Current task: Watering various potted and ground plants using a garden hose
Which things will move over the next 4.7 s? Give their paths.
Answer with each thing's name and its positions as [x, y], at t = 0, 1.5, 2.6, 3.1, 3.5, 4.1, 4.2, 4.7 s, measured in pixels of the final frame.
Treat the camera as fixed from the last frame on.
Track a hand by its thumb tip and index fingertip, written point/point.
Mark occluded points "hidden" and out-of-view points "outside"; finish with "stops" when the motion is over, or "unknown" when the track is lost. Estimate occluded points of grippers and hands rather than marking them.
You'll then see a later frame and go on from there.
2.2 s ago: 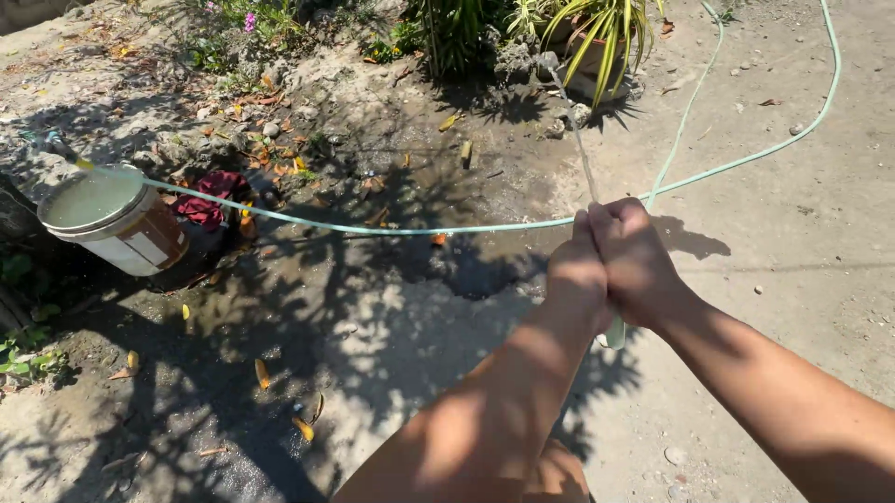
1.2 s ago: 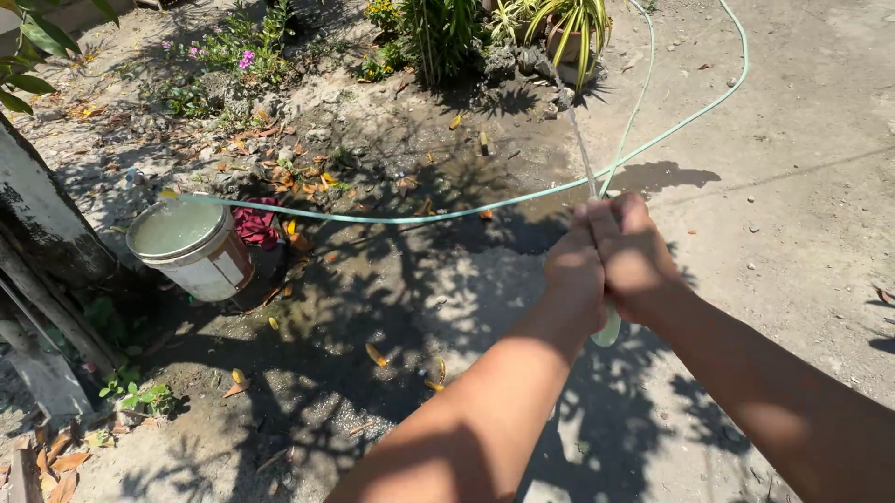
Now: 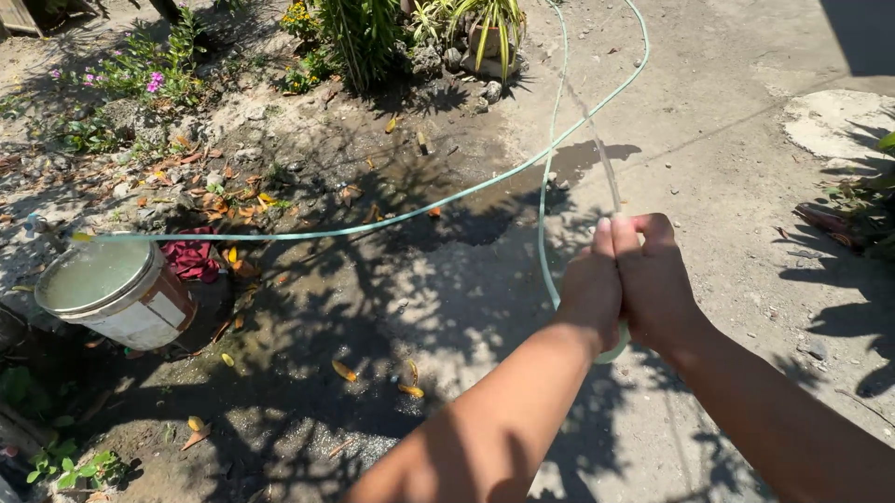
light green garden hose: [613, 349] [763, 393] [769, 354] [777, 349] [763, 336] [768, 343] stops
left hand: [625, 230]/[641, 273] outside outside outside outside outside outside outside
right hand: [615, 219]/[613, 236] outside outside outside outside outside outside outside

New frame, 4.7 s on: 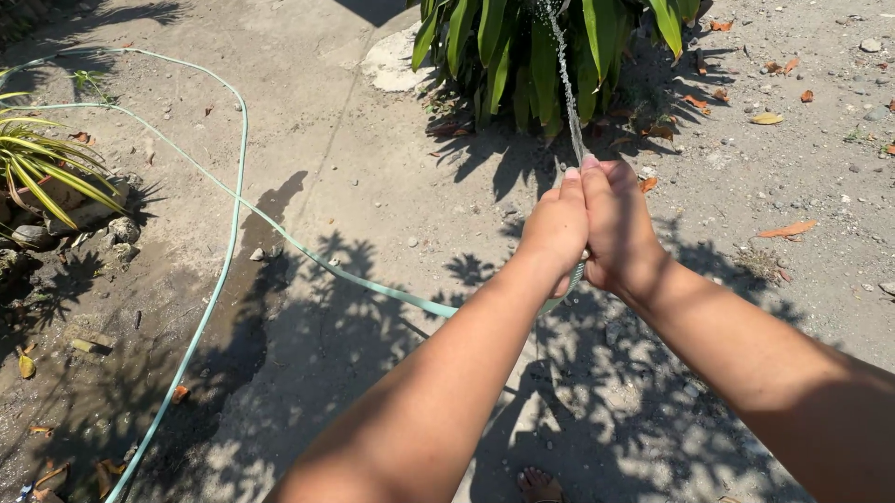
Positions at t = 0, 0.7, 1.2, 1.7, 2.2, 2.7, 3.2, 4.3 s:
light green garden hose: [441, 310] [441, 307] [447, 299] [441, 302] [441, 318] [441, 330] [437, 338] [423, 349]
left hand: [576, 166]/[586, 203] [571, 165]/[581, 200] [579, 159]/[590, 197] [578, 157]/[591, 194] [585, 195]/[594, 230] [587, 212]/[600, 246] [570, 222]/[584, 254] [539, 222]/[557, 250]
right hand: [590, 154]/[576, 171] [588, 158]/[578, 172] [596, 157]/[586, 170] [587, 155]/[575, 169] [604, 181]/[589, 198] [607, 197]/[589, 212] [596, 207]/[581, 219] [562, 209]/[552, 223]

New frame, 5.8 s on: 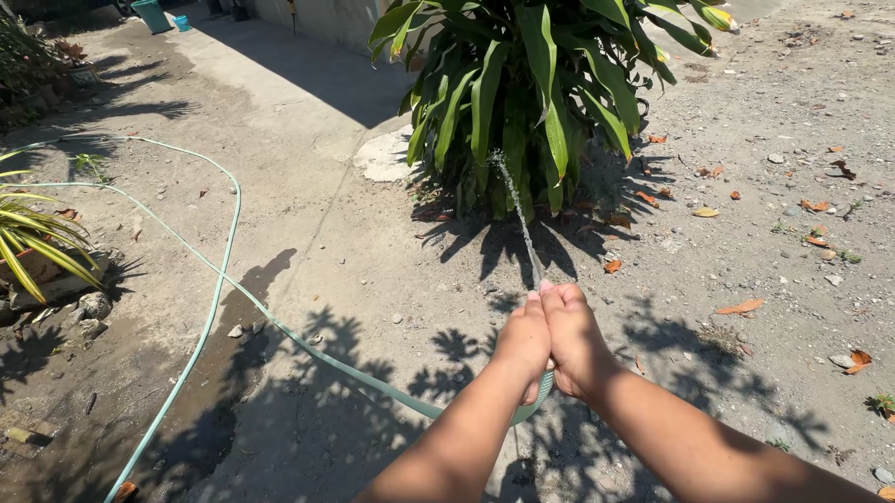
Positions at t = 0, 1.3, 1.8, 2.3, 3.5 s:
light green garden hose: [428, 411] [433, 333] [438, 330] [438, 328] [344, 392]
left hand: [533, 287]/[547, 314] [571, 178]/[577, 206] [574, 175]/[579, 205] [571, 172]/[578, 204] [386, 240]/[419, 249]
right hand: [548, 283]/[538, 295] [589, 164]/[578, 181] [590, 164]/[578, 178] [588, 161]/[574, 177] [397, 226]/[399, 242]

